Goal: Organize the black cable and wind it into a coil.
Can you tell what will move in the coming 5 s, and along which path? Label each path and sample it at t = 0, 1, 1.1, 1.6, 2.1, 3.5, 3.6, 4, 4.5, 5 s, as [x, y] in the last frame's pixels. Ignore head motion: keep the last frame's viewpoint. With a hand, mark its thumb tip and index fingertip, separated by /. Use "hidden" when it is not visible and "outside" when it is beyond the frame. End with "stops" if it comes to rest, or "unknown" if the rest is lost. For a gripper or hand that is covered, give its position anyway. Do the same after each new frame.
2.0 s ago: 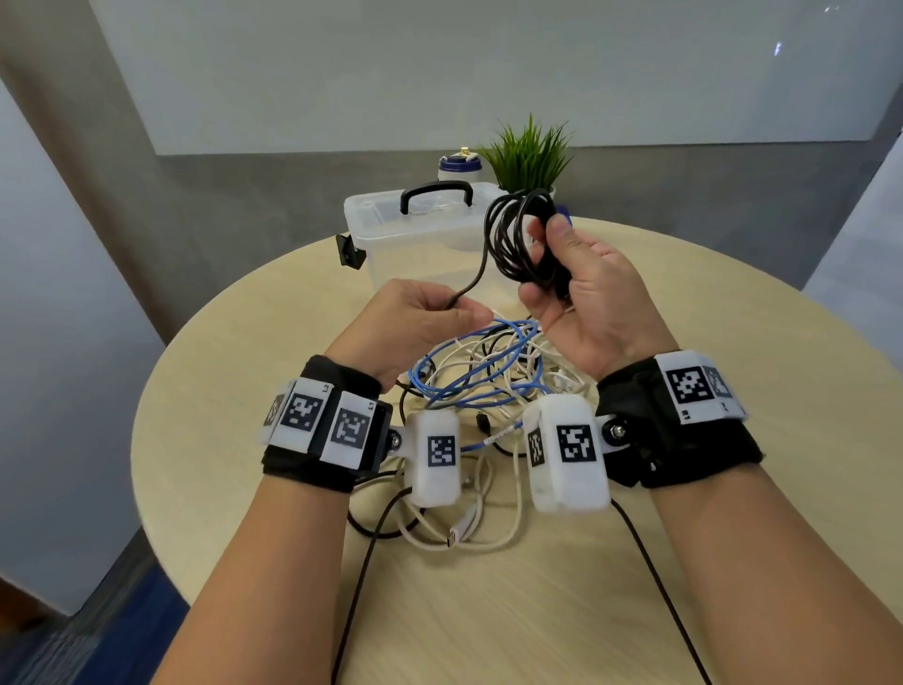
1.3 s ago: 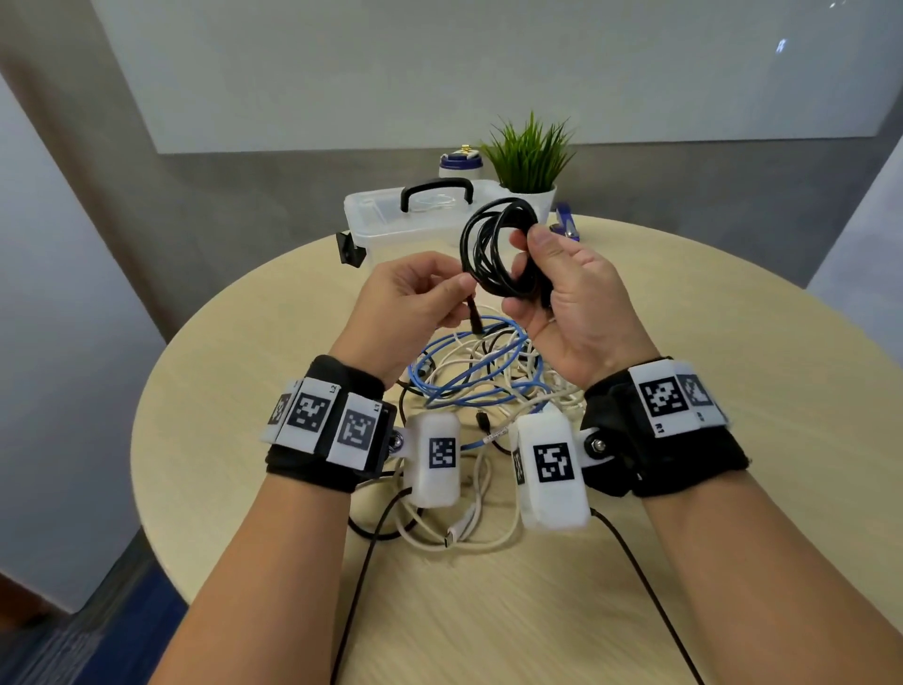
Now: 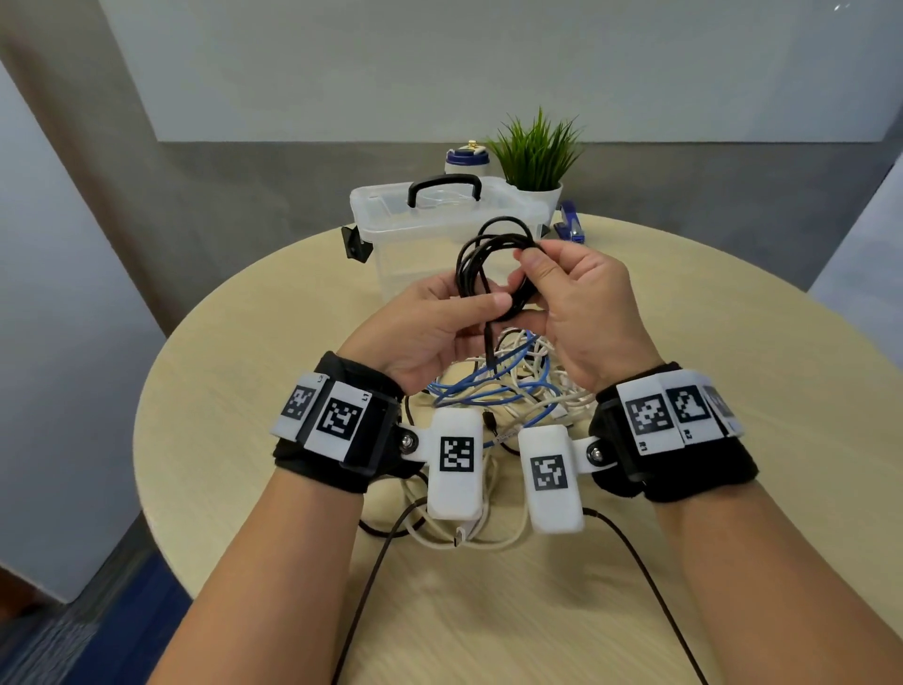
black USB cable: [497, 271] [505, 263] [506, 263] [517, 267] [500, 272] [483, 277] [490, 278] [507, 269] stops
left hand: [506, 300]/[510, 290] [506, 288]/[503, 284] [510, 292]/[499, 290] [486, 269]/[482, 266] [445, 239]/[456, 241] [465, 242]/[484, 227] [471, 242]/[484, 220] [487, 250]/[466, 270] [479, 251]/[482, 268] [468, 256]/[475, 269]
right hand: [522, 253]/[510, 253] [526, 251]/[514, 237] [524, 248]/[508, 228] [538, 245]/[520, 217] [519, 254]/[515, 233] [503, 271]/[495, 272] [503, 273]/[495, 274] [522, 255]/[512, 255] stops

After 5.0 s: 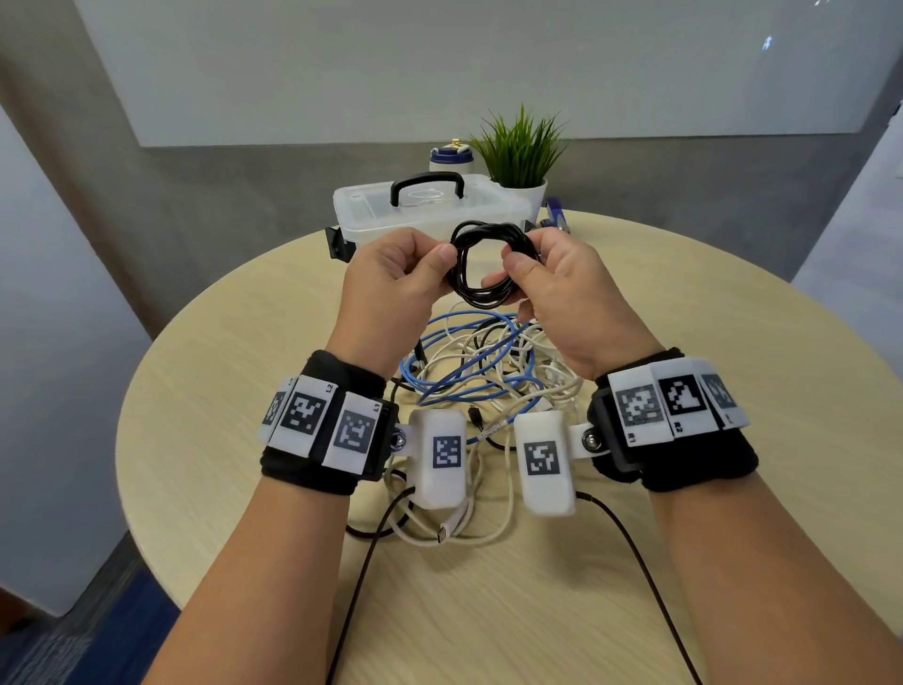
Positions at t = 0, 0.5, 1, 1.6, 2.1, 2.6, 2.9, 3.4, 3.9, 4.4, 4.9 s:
black USB cable: [492, 263] [491, 259] [491, 266] [496, 243] [479, 261] [499, 247] [488, 249] [485, 260] [481, 279] [498, 272] [503, 268]
left hand: [447, 251]/[454, 265] [453, 249]/[454, 261] [452, 244]/[446, 259] [427, 249]/[430, 257] [434, 242]/[442, 253] [483, 259]/[485, 260] [471, 250]/[491, 260] [459, 243]/[469, 285] [469, 260]/[477, 288] [488, 272]/[463, 285] [484, 281]/[482, 303]
right hand: [503, 250]/[496, 249] [507, 253]/[494, 225] [502, 252]/[492, 239] [516, 228]/[506, 229] [496, 249]/[484, 243] [516, 235]/[505, 235] [504, 241]/[490, 237] [492, 251]/[492, 202] [480, 247]/[470, 259] [515, 215]/[509, 263] [525, 216]/[514, 245]

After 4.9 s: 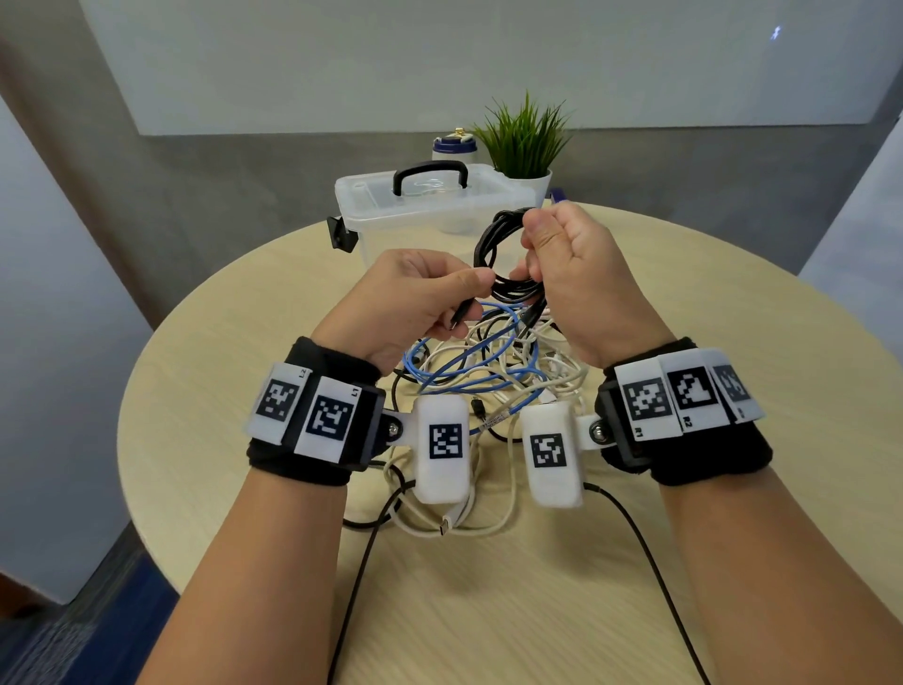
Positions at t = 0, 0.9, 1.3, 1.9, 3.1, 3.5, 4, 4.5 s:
black USB cable: [508, 257] [510, 247] [503, 249] [506, 239] [500, 239] [498, 245] [500, 240] [505, 236]
left hand: [488, 271]/[486, 293] [465, 259]/[464, 264] [434, 232]/[444, 243] [476, 269]/[471, 248] [474, 285]/[471, 258] [471, 289]/[467, 263] [473, 279]/[465, 251] [469, 276]/[465, 253]
right hand: [531, 204]/[520, 234] [532, 219]/[513, 230] [523, 218]/[501, 235] [531, 213]/[506, 230] [494, 279]/[508, 252] [503, 275]/[507, 254] [499, 273]/[510, 254] [503, 266]/[506, 249]

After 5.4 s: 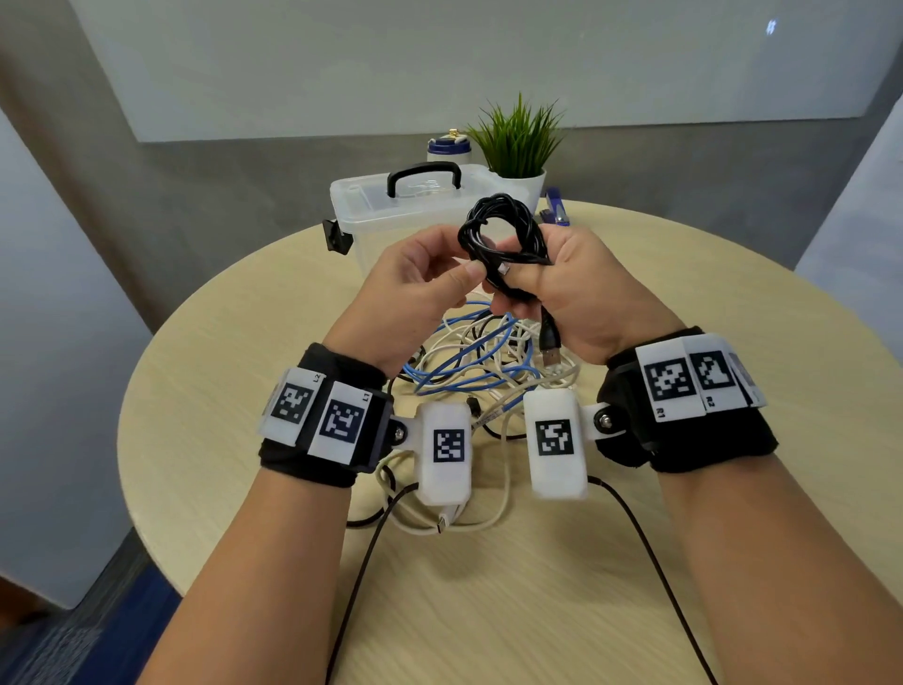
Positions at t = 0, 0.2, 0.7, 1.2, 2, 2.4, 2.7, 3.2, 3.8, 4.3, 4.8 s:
black USB cable: [504, 242] [503, 235] [495, 237] [503, 240] [445, 250] [444, 246] [451, 252] [459, 261] [464, 262] [476, 258] [461, 265]
left hand: [484, 267]/[488, 254] [488, 250]/[491, 244] [471, 259]/[453, 253] [469, 241]/[478, 257] [421, 193]/[424, 250] [416, 192]/[426, 239] [424, 195]/[430, 248] [457, 217]/[444, 262] [452, 213]/[456, 259] [448, 202]/[465, 254] [435, 202]/[443, 260]
right hand: [490, 268]/[481, 254] [493, 253]/[480, 250] [503, 229]/[492, 243] [487, 259]/[505, 247] [479, 289]/[470, 265] [464, 296]/[454, 288] [491, 278]/[492, 292] [518, 231]/[515, 238] [467, 250]/[493, 253] [509, 206]/[474, 230] [466, 259]/[451, 273]

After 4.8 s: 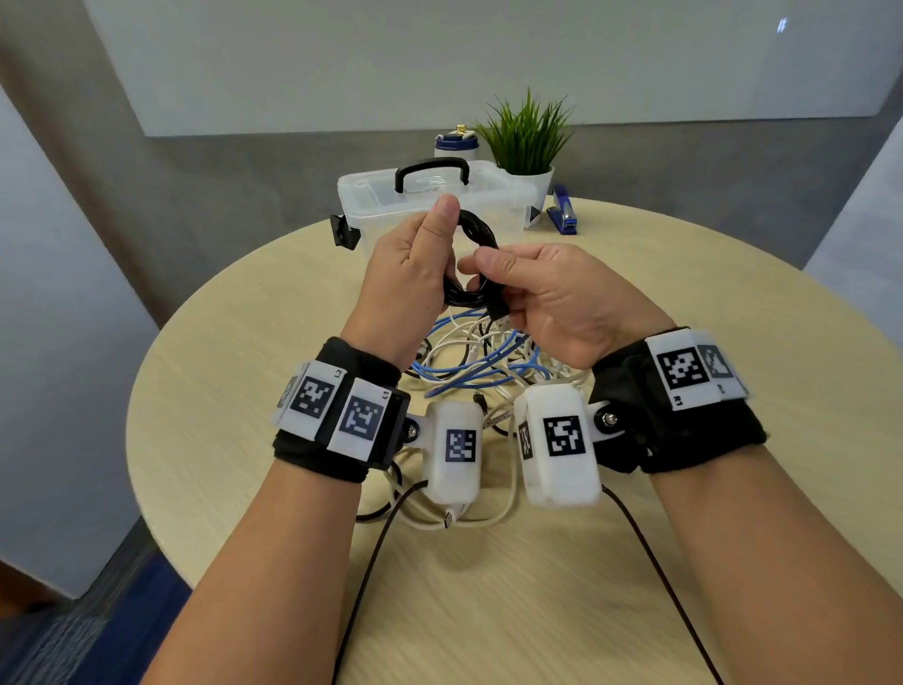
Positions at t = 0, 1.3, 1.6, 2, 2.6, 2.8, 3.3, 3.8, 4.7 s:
black USB cable: [470, 260] [477, 253] [504, 245] [495, 257] [516, 244] [525, 248] [530, 240] [507, 245] [498, 240]
left hand: [445, 196]/[452, 255] [443, 207]/[459, 256] [478, 252]/[457, 269] [473, 257]/[478, 267] [491, 269]/[495, 284] [479, 264]/[483, 277] [474, 269]/[478, 274] [451, 243]/[450, 250] [488, 271]/[466, 244]
right hand: [476, 254]/[460, 268] [490, 252]/[490, 259] [517, 237]/[518, 250] [497, 242]/[516, 255] [526, 220]/[537, 240] [536, 224]/[547, 242] [549, 217]/[551, 231] [530, 232]/[529, 246] [519, 234]/[517, 251]

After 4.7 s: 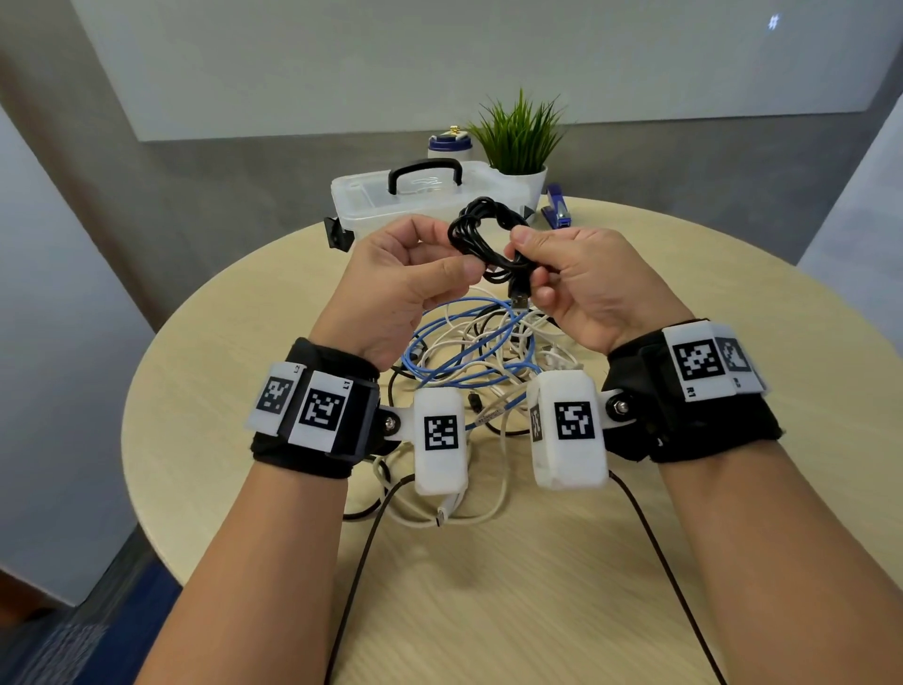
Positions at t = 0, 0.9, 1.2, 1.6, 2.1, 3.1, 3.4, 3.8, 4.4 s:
black USB cable: [490, 240] [485, 243] [490, 239] [481, 242] [487, 249] [480, 251] [477, 258] [481, 259] [502, 257]
left hand: [480, 270]/[458, 244] [466, 268]/[445, 236] [474, 260]/[472, 236] [464, 274]/[466, 240] [470, 242]/[473, 254] [453, 256]/[453, 263] [448, 261]/[459, 260] [456, 260]/[465, 258] [480, 209]/[467, 237]
right hand: [511, 234]/[509, 250] [504, 241]/[499, 257] [507, 237]/[498, 252] [502, 232]/[498, 249] [507, 232]/[507, 247] [490, 232]/[507, 244] [485, 241]/[498, 237] [494, 244]/[497, 242] [518, 244]/[520, 246]

